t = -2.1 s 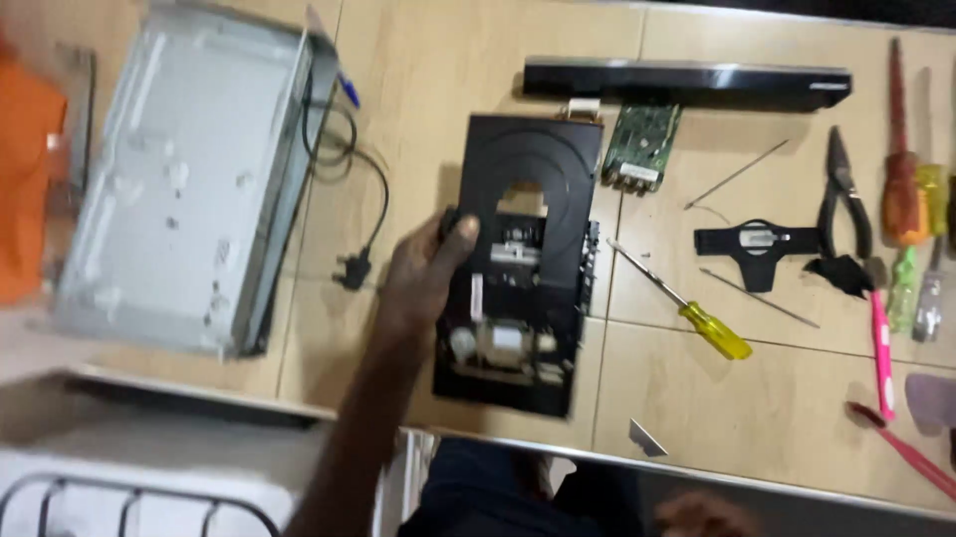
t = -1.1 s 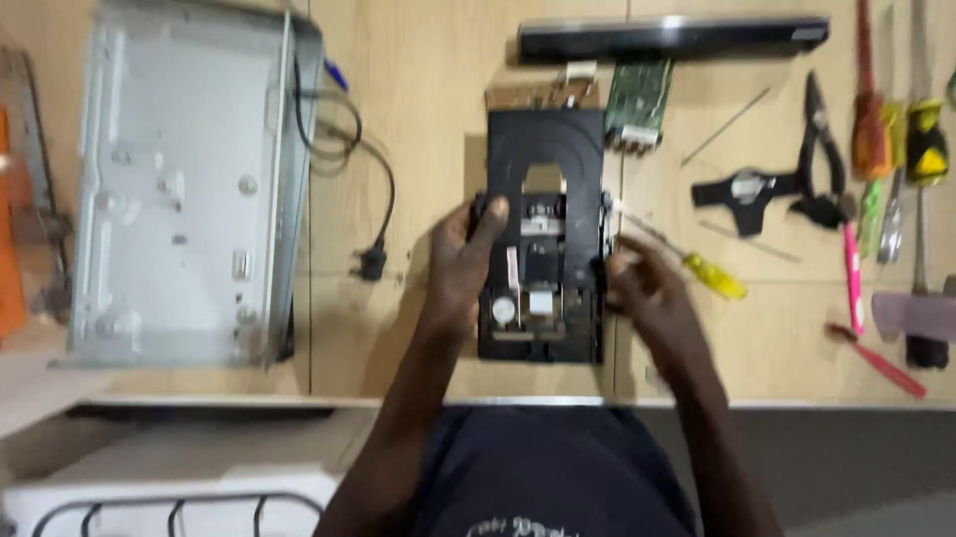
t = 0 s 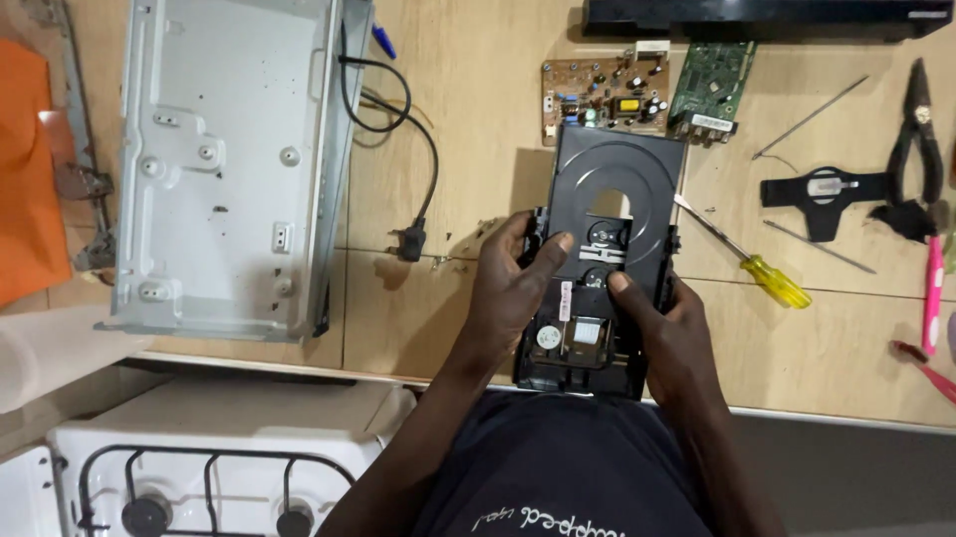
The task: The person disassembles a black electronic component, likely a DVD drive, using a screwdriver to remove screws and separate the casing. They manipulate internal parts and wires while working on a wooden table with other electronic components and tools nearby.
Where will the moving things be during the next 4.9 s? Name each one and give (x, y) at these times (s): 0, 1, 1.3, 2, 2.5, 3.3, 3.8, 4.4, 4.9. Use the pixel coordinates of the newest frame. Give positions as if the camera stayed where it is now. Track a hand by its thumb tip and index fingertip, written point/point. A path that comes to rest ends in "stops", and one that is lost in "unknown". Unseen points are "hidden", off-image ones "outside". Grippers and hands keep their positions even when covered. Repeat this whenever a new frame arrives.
black DVD drive tray mechanism: (600, 261) (604, 263) (609, 265) (620, 268) (619, 273) (607, 310) (595, 296) (586, 289) (605, 325)
left hand: (554, 239)/(547, 217) (568, 244)/(564, 219) (571, 247)/(569, 222) (589, 254)/(580, 226) (601, 268)/(572, 229) (597, 270)/(585, 254) (594, 246)/(583, 233) (570, 253)/(560, 237) (512, 272)/(524, 247)
right hand: (596, 266)/(606, 276) (656, 286)/(633, 262) (670, 270)/(657, 239) (661, 276)/(659, 238) (661, 269)/(649, 251) (639, 295)/(632, 271) (647, 277)/(626, 249) (653, 259)/(635, 259) (651, 268)/(626, 265)

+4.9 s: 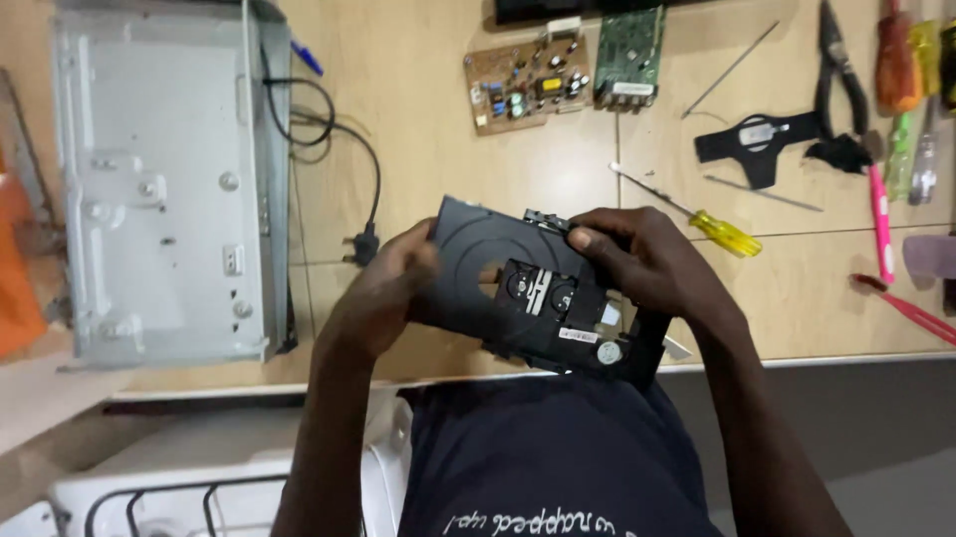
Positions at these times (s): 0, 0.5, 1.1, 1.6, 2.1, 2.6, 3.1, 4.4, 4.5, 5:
black DVD drive tray mechanism: (541, 294) (535, 285) (553, 291) (556, 291) (437, 219) (486, 239) (527, 240) (571, 245) (568, 243) (544, 240)
yellow-handled flat screwdriver: (687, 212) (687, 212) (687, 212) (687, 212) (687, 212) (687, 212) (687, 212) (800, 243) (702, 234) (604, 233)
small round black plastic disc: hidden hidden hidden hidden (613, 232) (633, 258) (680, 264) (671, 269) stops
left hand: (434, 254)/(457, 231) (453, 267)/(468, 252) (490, 266)/(467, 261) (494, 266)/(474, 253) (323, 228)/(327, 205) (394, 225)/(402, 228) (469, 270)/(459, 234) (531, 242)/(507, 211) (521, 249)/(499, 208) (507, 239)/(491, 216)
right hand: (574, 231)/(556, 233) (683, 215)/(669, 195) (606, 262)/(650, 255) (609, 260)/(646, 254) (639, 245)/(645, 230) (606, 258)/(624, 245) (686, 264)/(684, 256) (795, 254)/(756, 244) (724, 264)/(691, 248) (608, 235)/(607, 228)

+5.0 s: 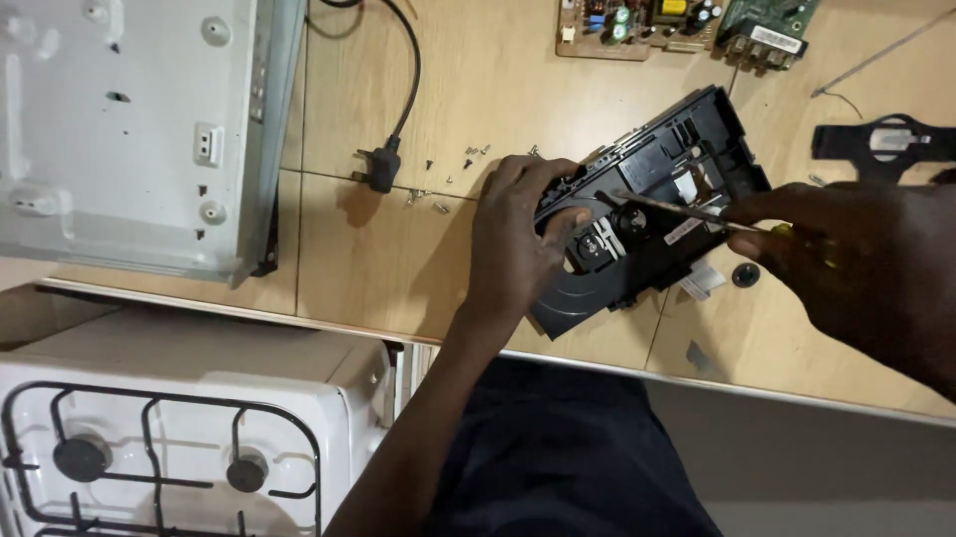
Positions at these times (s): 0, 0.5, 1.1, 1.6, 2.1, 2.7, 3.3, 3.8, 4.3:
black DVD drive tray mechanism: (639, 213) (635, 210) (651, 198) (650, 199) (650, 197) (651, 195) (644, 197) (636, 213) (637, 213)
yellow-handled flat screwdriver: (735, 225) (661, 193) (632, 230) (685, 196) (664, 213) (658, 211) (644, 192) (675, 178) (665, 187)
left hand: (591, 201)/(576, 166) (579, 210)/(573, 170) (570, 216)/(574, 178) (586, 205)/(574, 171) (587, 208)/(571, 181) (582, 210)/(571, 181) (574, 217)/(565, 191) stops
right hand: (736, 229)/(733, 219) (668, 193)/(660, 184) (659, 273)/(645, 241) (693, 201)/(688, 203) (683, 236)/(669, 210) (691, 246)/(663, 214) (670, 202)/(702, 214) (701, 189)/(674, 165) (686, 193)/(681, 176)

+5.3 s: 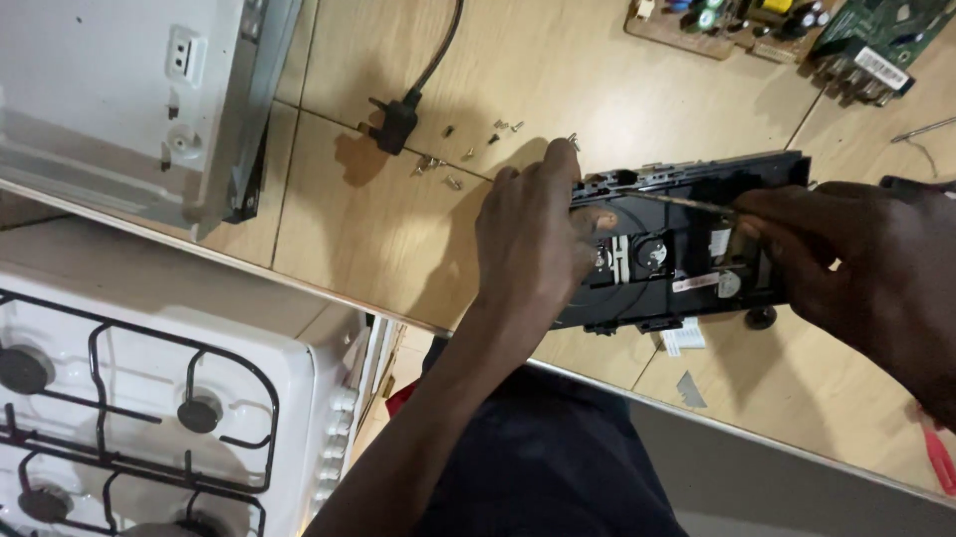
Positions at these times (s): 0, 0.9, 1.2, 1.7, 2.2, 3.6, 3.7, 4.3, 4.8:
black DVD drive tray mechanism: (668, 248) (669, 243) (671, 244) (672, 247) (669, 249) (660, 263) (661, 263) (658, 276) (672, 270)
yellow-handled flat screwdriver: (732, 213) (704, 236) (689, 247) (686, 264) (712, 262) (705, 202) (703, 208) (723, 217) outside
left hand: (578, 241)/(571, 172) (603, 220)/(567, 187) (597, 217)/(568, 183) (609, 216)/(574, 188) (608, 217)/(574, 182) (598, 241)/(575, 202) (597, 239)/(573, 204) (602, 245)/(600, 206) (603, 237)/(602, 197)
right hand: (759, 224)/(740, 209) (724, 257)/(728, 248) (726, 272)/(714, 266) (704, 307)/(701, 289) (728, 313)/(725, 273) (745, 206)/(691, 185) (733, 223)/(688, 201) (753, 237)/(710, 214) (929, 211)/(922, 223)

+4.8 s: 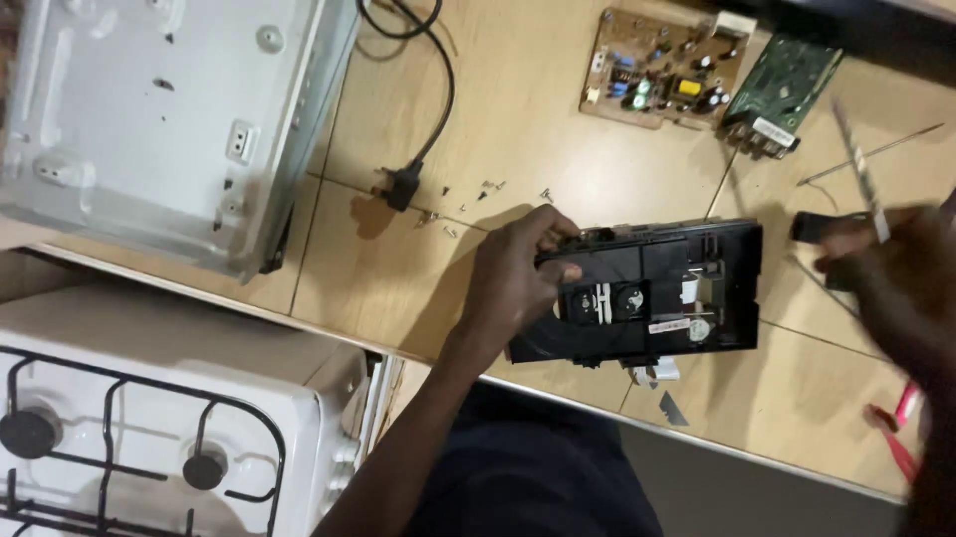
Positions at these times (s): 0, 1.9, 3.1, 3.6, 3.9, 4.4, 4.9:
black DVD drive tray mechanism: (639, 294) (821, 317) hidden hidden (767, 338) (663, 273) (673, 256)
yellow-handled flat screwdriver: (877, 213) hidden hidden hidden outside (747, 361) (754, 379)
left hand: (582, 270)/(578, 238) (616, 275)/(633, 240) (677, 416)/(697, 328) (665, 221)/(656, 110) (571, 284)/(632, 270) (616, 304)/(596, 246) (648, 229)/(632, 204)
right hand: (836, 240)/(835, 250) (948, 356)/(916, 348) unknown

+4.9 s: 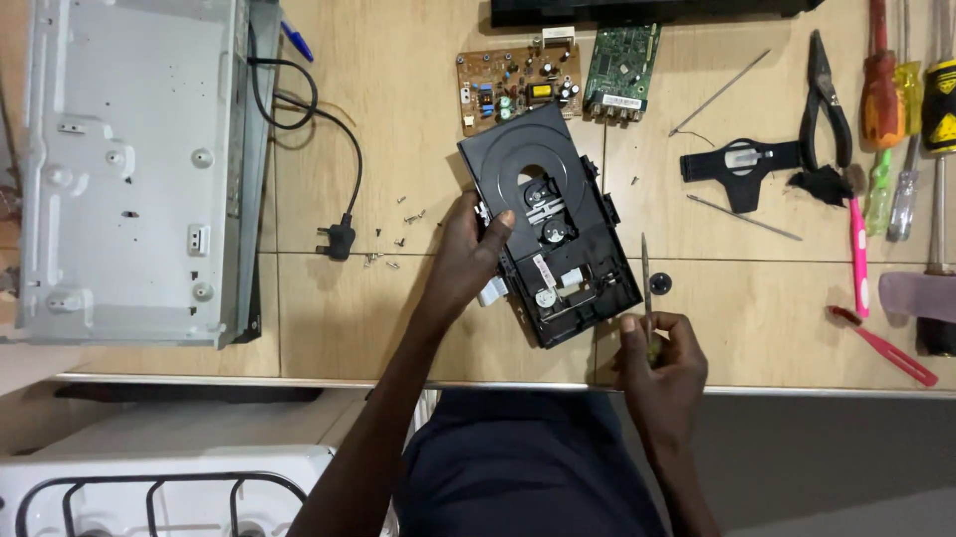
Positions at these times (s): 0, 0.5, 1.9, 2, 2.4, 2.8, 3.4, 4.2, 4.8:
black DVD drive tray mechanism: (550, 227) (548, 222) (549, 221) (549, 221) (548, 233) (552, 240) (559, 248) (568, 256) (575, 252)
yellow-handled flat screwdriver: (648, 306) (676, 295) (655, 266) (653, 267) (663, 268) (675, 259) (634, 228) (614, 196) (595, 227)
left hand: (511, 210)/(501, 196) (519, 221)/(476, 185) (583, 337)/(561, 287) (586, 337)/(565, 273) (600, 353)/(573, 259) (570, 214)/(580, 149) (563, 224)/(587, 186) stops
right hand: (633, 317)/(638, 330) (651, 305)/(658, 320) (626, 287)/(643, 293) (627, 288)/(643, 293) (634, 288)/(655, 291) (666, 290)/(664, 278) (630, 241)/(614, 237) (628, 226)/(618, 233) (603, 289)/(603, 260)

